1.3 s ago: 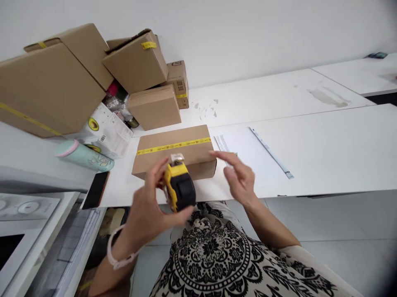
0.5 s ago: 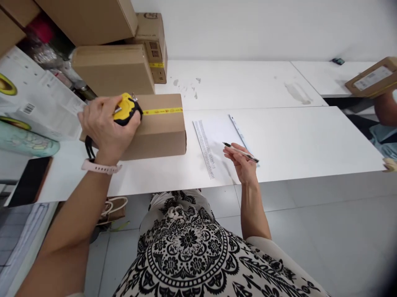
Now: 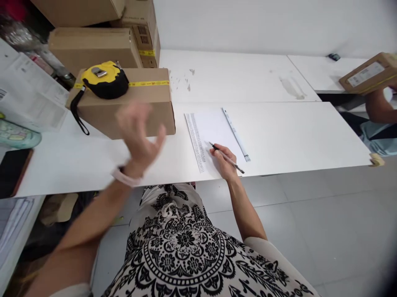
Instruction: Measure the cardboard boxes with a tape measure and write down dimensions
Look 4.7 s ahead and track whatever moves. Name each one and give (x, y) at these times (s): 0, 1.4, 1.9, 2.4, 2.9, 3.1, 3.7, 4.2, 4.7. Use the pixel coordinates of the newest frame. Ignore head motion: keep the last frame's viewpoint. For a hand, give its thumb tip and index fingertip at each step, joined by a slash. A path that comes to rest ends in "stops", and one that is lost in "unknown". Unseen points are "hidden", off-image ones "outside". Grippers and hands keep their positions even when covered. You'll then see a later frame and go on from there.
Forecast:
black and clear pen: (226, 158) (211, 144) (210, 143) (210, 142) (211, 143) stops
left hand: (164, 127)/(151, 109) (205, 181)/(207, 170) stops
right hand: (216, 149)/(215, 147) (206, 160)/(211, 165) (207, 160)/(212, 165) stops

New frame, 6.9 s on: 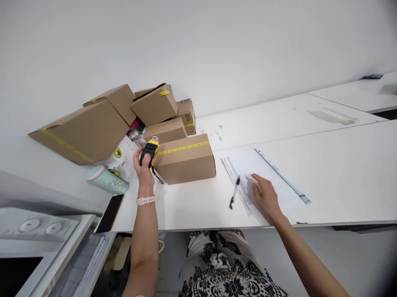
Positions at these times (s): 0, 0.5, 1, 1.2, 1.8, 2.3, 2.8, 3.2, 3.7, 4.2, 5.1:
yellow and black tape measure: (150, 153) (148, 176) (133, 233) (140, 249) (168, 223) (134, 194) (130, 194) (132, 193) (131, 193) (168, 262) (228, 260)
cardboard box with yellow tape: (185, 159) (190, 163) (192, 188) (182, 190) stops
left hand: (150, 155)/(144, 149) (134, 182)/(143, 169) (121, 253)/(128, 217) (129, 277)/(127, 218) (163, 237)/(162, 194) (132, 188)/(134, 181) (127, 186)/(132, 181) (127, 185)/(134, 181) (125, 188)/(133, 184) (148, 274)/(170, 239) (231, 266)/(226, 235)
right hand: (253, 184)/(249, 176) (217, 166)/(216, 158) (233, 202)/(233, 192) (233, 205)/(230, 201) (212, 197)/(218, 210) (224, 171)/(231, 181) (216, 173)/(216, 168) (213, 172)/(212, 168) (214, 172)/(213, 169) (218, 146)/(213, 142) (191, 150)/(190, 153)

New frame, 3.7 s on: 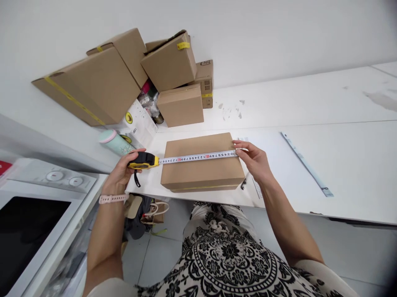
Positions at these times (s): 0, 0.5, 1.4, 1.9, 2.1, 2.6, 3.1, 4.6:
yellow and black tape measure: (143, 161) (179, 225) (241, 232) (252, 240) (251, 241) (245, 240) (236, 239) (209, 209)
left hand: (138, 155)/(145, 152) (166, 236)/(184, 208) (259, 248)/(245, 215) (265, 254)/(254, 218) (264, 254)/(254, 215) (258, 259)/(248, 218) (244, 258)/(241, 218) (202, 212)/(219, 189)
right hand: (237, 150)/(235, 147) (255, 119)/(246, 114) (210, 123)/(208, 127) (210, 132)/(213, 134) (209, 132)/(215, 134) (209, 133)/(217, 133) (209, 132)/(217, 133) (220, 116)/(214, 114)

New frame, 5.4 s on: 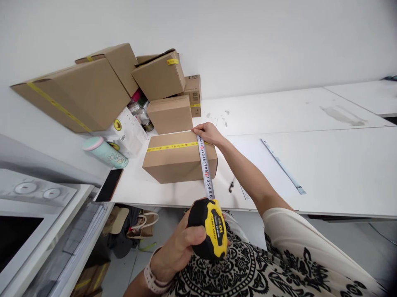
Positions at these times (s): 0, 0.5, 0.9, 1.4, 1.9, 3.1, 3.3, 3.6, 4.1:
yellow and black tape measure: (208, 229) (208, 231) (207, 217) (175, 140) (180, 142) (173, 142) stops
black and clear pen: (232, 185) (232, 185) (232, 185) (233, 183) (284, 179) (282, 195) stops
left hand: (201, 230)/(217, 209) (208, 240)/(213, 199) (221, 241)/(205, 178) (191, 148)/(181, 120) (210, 157)/(202, 137) (249, 206)/(253, 198) stops
right hand: (194, 131)/(192, 135) (197, 127)/(194, 130) (228, 157)/(216, 153) (236, 175)/(237, 170) (271, 173)/(269, 173) (252, 187)/(259, 193) stops

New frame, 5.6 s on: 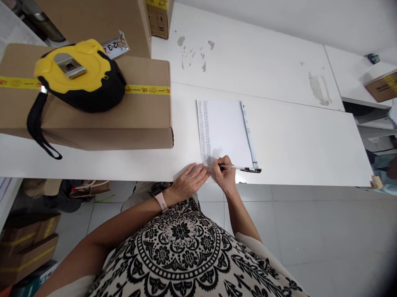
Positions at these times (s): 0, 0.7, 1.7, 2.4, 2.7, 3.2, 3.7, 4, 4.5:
yellow and black tape measure: (82, 76) (82, 76) (82, 76) (82, 76) (82, 76) (91, 83) outside outside outside
cardboard box with yellow tape: (93, 101) (93, 101) (93, 101) (93, 101) (93, 101) (93, 101) (93, 101) (103, 112) (135, 153)
black and clear pen: (239, 168) (239, 169) (241, 167) (239, 168) (237, 175) (217, 151) stops
left hand: (203, 180)/(210, 173) (203, 180)/(210, 173) (203, 180)/(209, 173) (202, 180)/(210, 173) (205, 183)/(211, 175) (108, 103)/(11, 26) unknown
right hand: (214, 161)/(219, 168) (214, 161)/(220, 168) (215, 161)/(220, 167) (216, 160)/(221, 167) (224, 155)/(222, 154) (228, 149)/(228, 137) (191, 157)/(190, 142) (164, 150)/(167, 126) (201, 130)/(203, 115)

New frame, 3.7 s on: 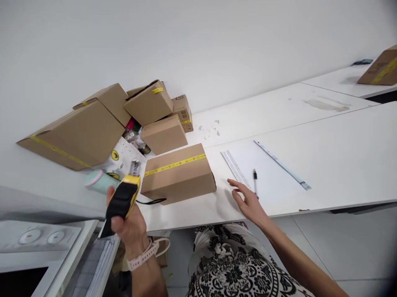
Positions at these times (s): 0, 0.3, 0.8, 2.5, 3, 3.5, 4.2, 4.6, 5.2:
yellow and black tape measure: (124, 199) (132, 208) (138, 195) (123, 249) (127, 238) (127, 237) (138, 205) (212, 252) (250, 229)
cardboard box with yellow tape: (179, 174) (179, 175) (193, 200) stops
left hand: (118, 210)/(121, 188) (116, 223)/(130, 196) (123, 201)/(136, 183) (110, 237)/(122, 240) (112, 232)/(123, 237) (113, 230)/(122, 235) (128, 203)/(135, 201) (211, 283)/(219, 245) (266, 248)/(249, 224)
right hand: (234, 191)/(229, 180) (213, 190)/(210, 174) (231, 167)/(229, 159) (224, 195)/(211, 187) (222, 197)/(210, 187) (222, 196)/(209, 186) (212, 161)/(208, 154) (193, 139)/(190, 138) (184, 154)/(187, 158)

